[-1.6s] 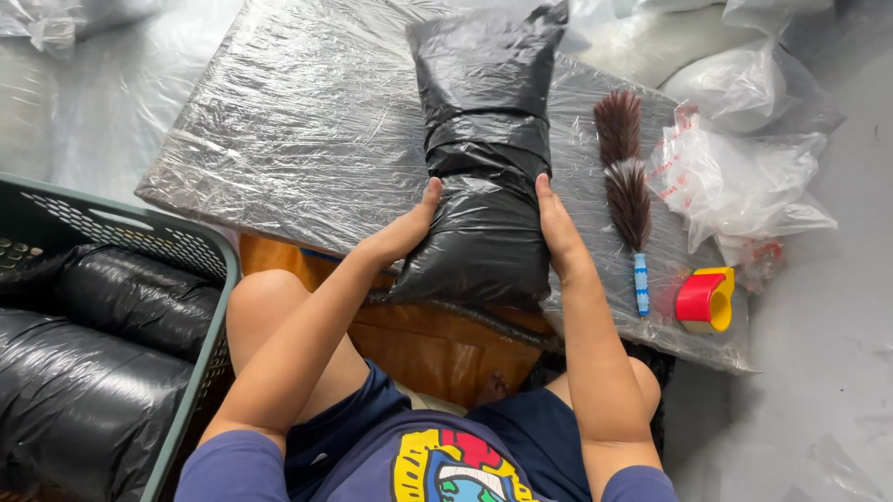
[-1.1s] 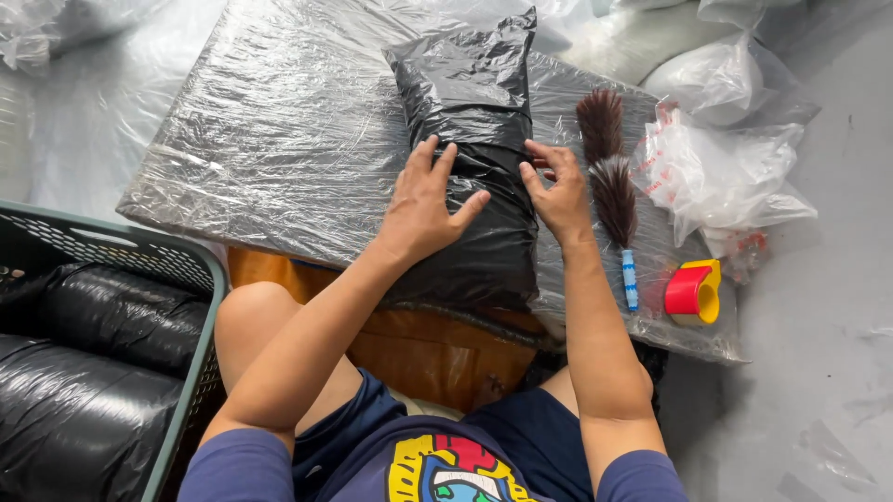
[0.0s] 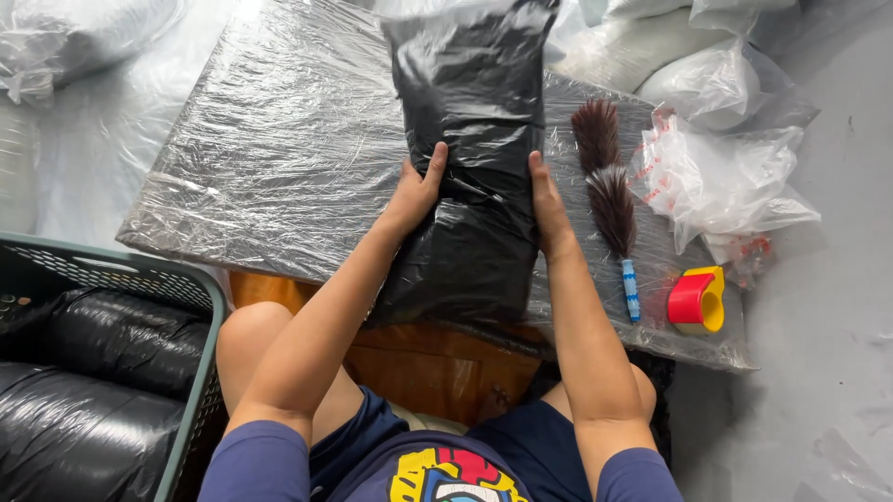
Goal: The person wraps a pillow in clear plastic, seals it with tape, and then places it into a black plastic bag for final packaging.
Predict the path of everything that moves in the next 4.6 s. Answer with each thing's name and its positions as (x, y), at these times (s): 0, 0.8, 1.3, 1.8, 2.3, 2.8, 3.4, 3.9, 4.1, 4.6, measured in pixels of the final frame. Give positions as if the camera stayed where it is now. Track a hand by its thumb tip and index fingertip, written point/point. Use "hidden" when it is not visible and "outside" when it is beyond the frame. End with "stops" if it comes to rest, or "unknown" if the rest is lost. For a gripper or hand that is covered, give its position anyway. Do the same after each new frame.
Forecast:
pillow in black plastic bag: (470, 165) (533, 123) (527, 124) (532, 125) (460, 170) (419, 165) (419, 182) (419, 171) (423, 173) (428, 173)
left hand: (448, 143)/(418, 159) (475, 210)/(432, 108) (467, 231)/(438, 137) (452, 203)/(431, 180) (401, 203)/(396, 193) (402, 214)/(374, 179) (397, 231)/(382, 190) (429, 188)/(426, 181) (430, 189)/(432, 183) (437, 228)/(439, 211)
right hand: (533, 148)/(531, 157) (527, 238)/(562, 174) (518, 248)/(531, 197) (509, 227)/(547, 184) (490, 218)/(511, 177) (494, 232)/(508, 200) (457, 253)/(489, 213) (440, 245)/(452, 198) (437, 247)/(448, 199) (467, 212)/(468, 192)

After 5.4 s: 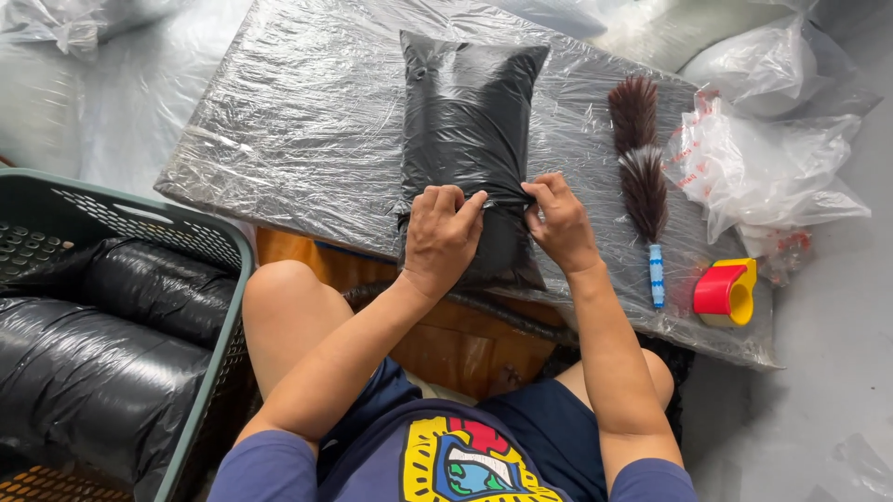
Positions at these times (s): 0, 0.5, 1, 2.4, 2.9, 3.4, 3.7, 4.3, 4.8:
pillow in black plastic bag: (469, 160) (467, 163) (572, 132) (506, 162) (525, 150) (503, 173) (501, 173) (502, 171) (509, 171)
brown feather duster with blue handle: (643, 190) (643, 190) (643, 190) (643, 190) (643, 190) (644, 191) (681, 171) (561, 201) (688, 153)
left hand: (480, 209)/(486, 191) (457, 177)/(412, 172) (476, 252)/(449, 132) (450, 182)/(423, 167) (490, 203)/(470, 152) (495, 202)/(462, 144) (487, 208)/(455, 149) (487, 221)/(458, 170) (481, 215)/(454, 159)
right hand: (536, 206)/(523, 188) (509, 174)/(516, 167) (526, 253)/(554, 200) (538, 210)/(547, 208) (469, 241)/(520, 192) (621, 260)/(659, 249) (666, 256)/(678, 252) (674, 232)/(682, 212) (724, 240)/(726, 236)

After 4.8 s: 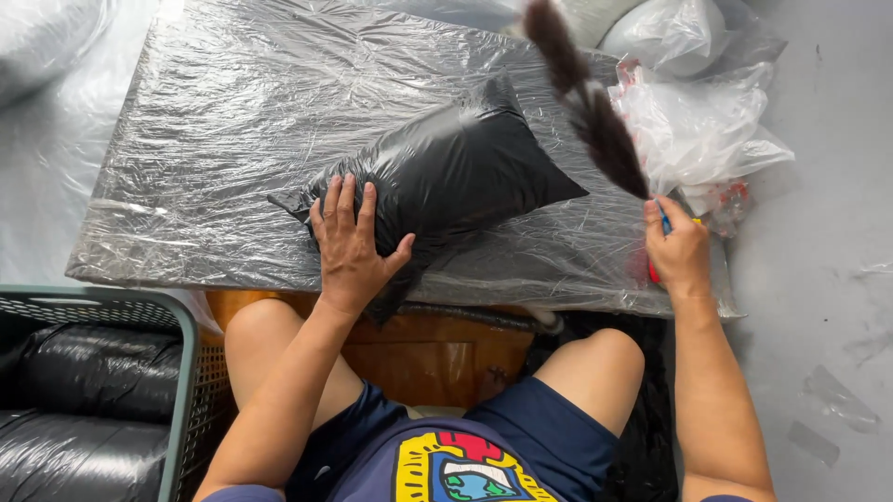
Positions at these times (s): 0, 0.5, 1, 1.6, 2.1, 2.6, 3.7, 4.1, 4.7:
pillow in black plastic bag: (430, 181) (433, 172) (414, 167) (406, 148) (393, 137) (372, 120) (383, 150) (376, 145) (368, 141)
brown feather duster with blue handle: (603, 128) (479, 220) (626, 143) (595, 127) (395, 258) (503, 182) (529, 185) stops
left hand: (413, 229)/(371, 181) (395, 207)/(350, 165) (378, 174)/(338, 134) (337, 156)/(317, 125) (325, 136)/(309, 121) (297, 122)/(294, 118) (332, 179)/(325, 174) (392, 210)/(350, 174) (403, 212)/(398, 182)
right hand: (652, 205)/(654, 200) (560, 283)/(562, 263) (616, 245)/(600, 272) (553, 249)/(539, 243) (498, 297)/(494, 280) (509, 264)/(502, 261) (418, 218)/(411, 187) (404, 156)/(406, 126) (404, 157)/(404, 156)

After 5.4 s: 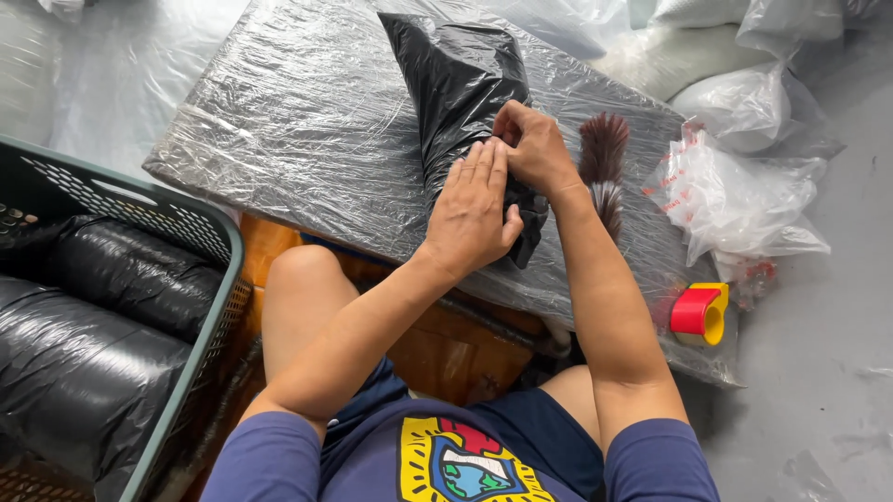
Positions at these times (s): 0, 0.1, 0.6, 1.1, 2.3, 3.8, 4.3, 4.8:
left hand: (514, 210)/(496, 145) (515, 210)/(498, 148) (503, 209)/(486, 175) (497, 213)/(486, 184) (482, 139)/(477, 147) (499, 142)/(499, 129) (493, 131)/(495, 132) (500, 164)/(502, 146)
right hand: (493, 145)/(500, 136) (494, 142)/(500, 133) (498, 137)/(509, 130) (509, 135)/(507, 130) (499, 177)/(499, 147) (517, 152)/(525, 135) (521, 166)/(535, 140) (530, 156)/(528, 143)

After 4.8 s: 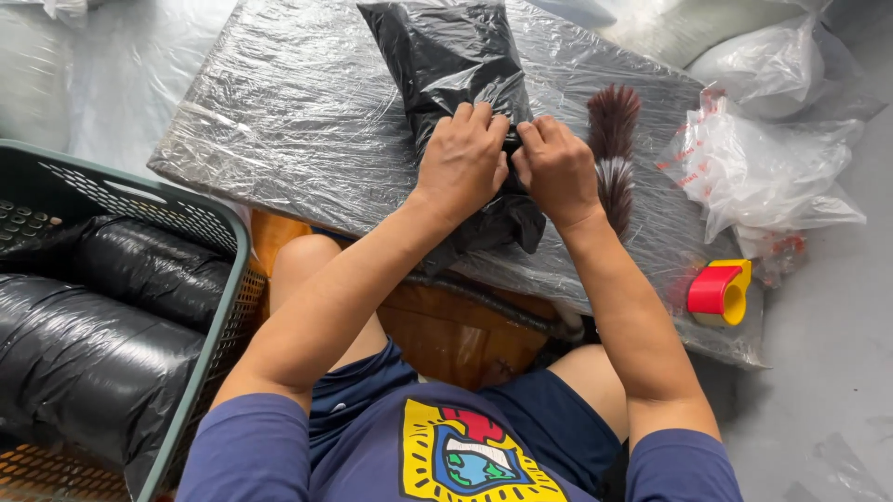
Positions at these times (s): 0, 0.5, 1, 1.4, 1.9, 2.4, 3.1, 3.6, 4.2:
pillow in black plastic bag: (463, 128) (454, 129) (460, 132) (464, 131) (460, 117) (467, 122) (469, 132) (442, 120) (479, 138)
brown feather duster with blue handle: (614, 197) (614, 197) (614, 197) (614, 197) (614, 197) (614, 197) (614, 197) (606, 209) (489, 218)
left hand: (494, 151)/(494, 132) (481, 130)/(486, 131) (447, 148)/(452, 153) (469, 203)/(420, 165) (491, 206)/(461, 160) (483, 201)/(446, 161) (409, 166)/(397, 119) (470, 176)/(445, 128) (441, 223)/(447, 202)
right hand: (524, 141)/(522, 127) (514, 143)/(515, 124) (527, 154)/(525, 140) (533, 151)/(525, 131) (470, 121)/(474, 126) (479, 178)/(479, 180) (489, 207)/(507, 175) (582, 274)/(622, 264) (569, 296)/(572, 263)

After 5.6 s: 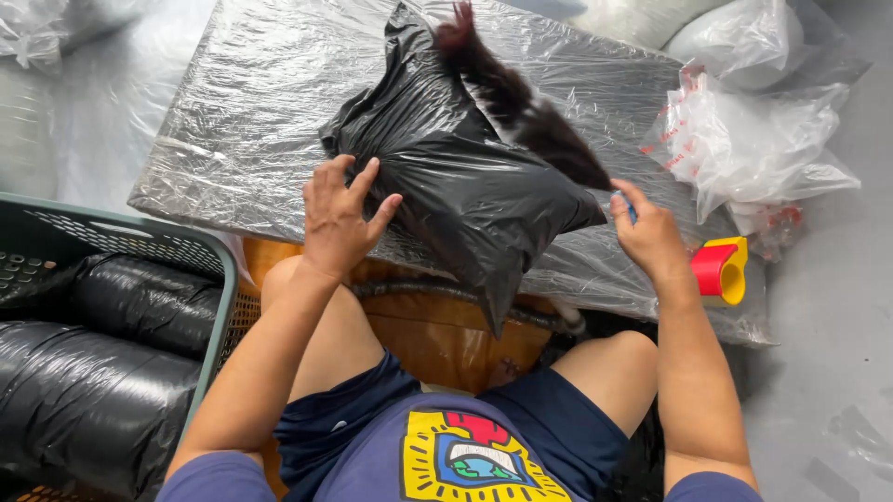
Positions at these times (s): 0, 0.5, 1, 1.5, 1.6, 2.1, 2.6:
pillow in black plastic bag: (453, 170) (453, 176) (463, 158) (433, 158) (425, 158) (397, 159) (374, 176)
brown feather duster with blue handle: (544, 128) (593, 119) (618, 98) (432, 158) (503, 165) (540, 152) (588, 166)
left hand: (400, 197)/(376, 164) (413, 197)/(360, 172) (395, 155)/(412, 155) (417, 163)/(397, 126) (414, 155)/(383, 130) (378, 134)/(350, 136) (339, 137)/(332, 158)
right hand: (613, 205)/(606, 190) (591, 190)/(577, 201) (600, 192)/(577, 220) (517, 272)/(516, 285) (539, 268)/(532, 274) (527, 255)/(508, 260) (588, 223)/(610, 207)

